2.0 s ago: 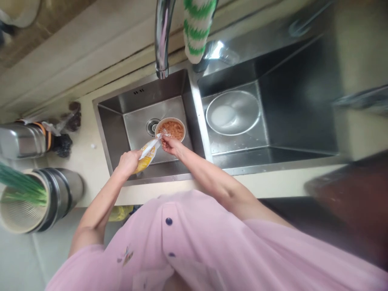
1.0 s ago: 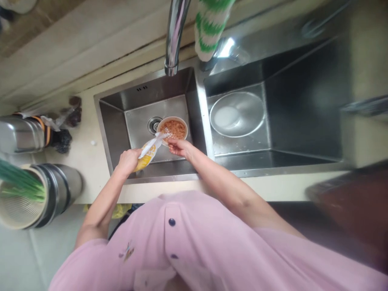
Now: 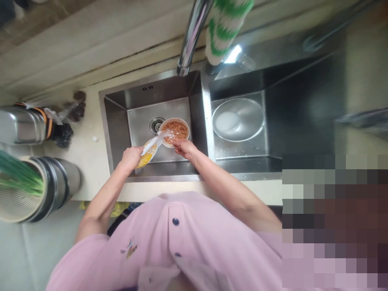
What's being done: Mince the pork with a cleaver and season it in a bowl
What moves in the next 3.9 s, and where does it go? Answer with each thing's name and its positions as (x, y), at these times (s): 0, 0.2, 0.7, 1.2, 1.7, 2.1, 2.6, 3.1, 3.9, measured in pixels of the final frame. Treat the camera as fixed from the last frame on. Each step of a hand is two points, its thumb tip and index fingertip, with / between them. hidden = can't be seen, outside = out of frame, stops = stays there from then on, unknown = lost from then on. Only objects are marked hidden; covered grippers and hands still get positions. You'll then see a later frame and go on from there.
yellow and white starch bag: (149, 151) (149, 150) (152, 151) (151, 151) (150, 151) (149, 152) (151, 151) (151, 149) (101, 157)
left hand: (140, 155)/(144, 153) (140, 155)/(145, 153) (143, 158)/(146, 154) (141, 154)/(146, 152) (141, 155)/(145, 154) (140, 155)/(145, 153) (141, 156)/(146, 154) (140, 155)/(145, 154) (108, 164)/(104, 158)
right hand: (171, 143)/(174, 142) (170, 142)/(175, 141) (171, 143)/(176, 143) (173, 144)/(177, 143) (172, 143)/(177, 143) (172, 143)/(176, 143) (163, 135)/(167, 137) (159, 138)/(164, 139) (168, 135)/(170, 133)

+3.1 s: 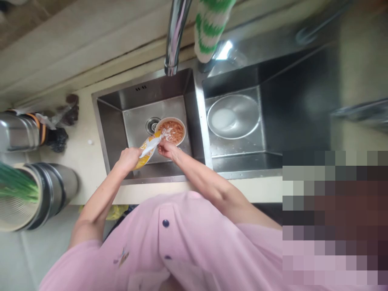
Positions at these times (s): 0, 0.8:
yellow and white starch bag: (147, 151) (97, 162)
left hand: (136, 158)/(141, 157) (104, 169)/(100, 163)

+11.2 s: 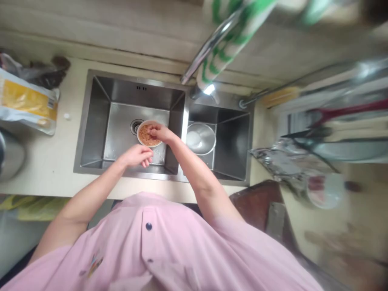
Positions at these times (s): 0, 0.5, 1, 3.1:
stainless steel mixing bowl: (200, 138) hidden hidden (128, 139)
right hand: (149, 132)/(148, 133) (259, 152)/(254, 147) (251, 157)/(245, 153) (133, 144)/(127, 144)

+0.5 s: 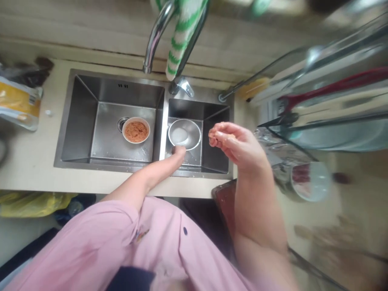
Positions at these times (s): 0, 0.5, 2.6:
right hand: (214, 135)/(213, 132) (221, 146)/(218, 143) (114, 139)/(109, 139)

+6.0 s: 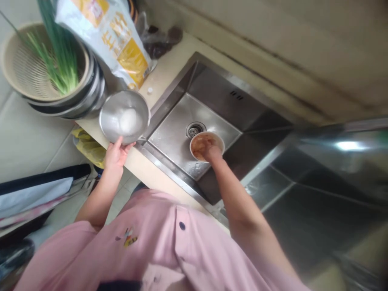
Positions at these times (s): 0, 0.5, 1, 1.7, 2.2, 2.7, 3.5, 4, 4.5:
left hand: (122, 137)/(121, 135) (205, 140)/(202, 137) (202, 145)/(198, 141) (204, 145)/(199, 137) (203, 142)/(198, 137) (203, 141)/(199, 137) (202, 144)/(198, 137) (204, 144)/(198, 137) (205, 146)/(199, 133)
right hand: (200, 146)/(201, 141) (200, 155)/(198, 150) (202, 151)/(199, 146) (201, 151)/(201, 145) stops

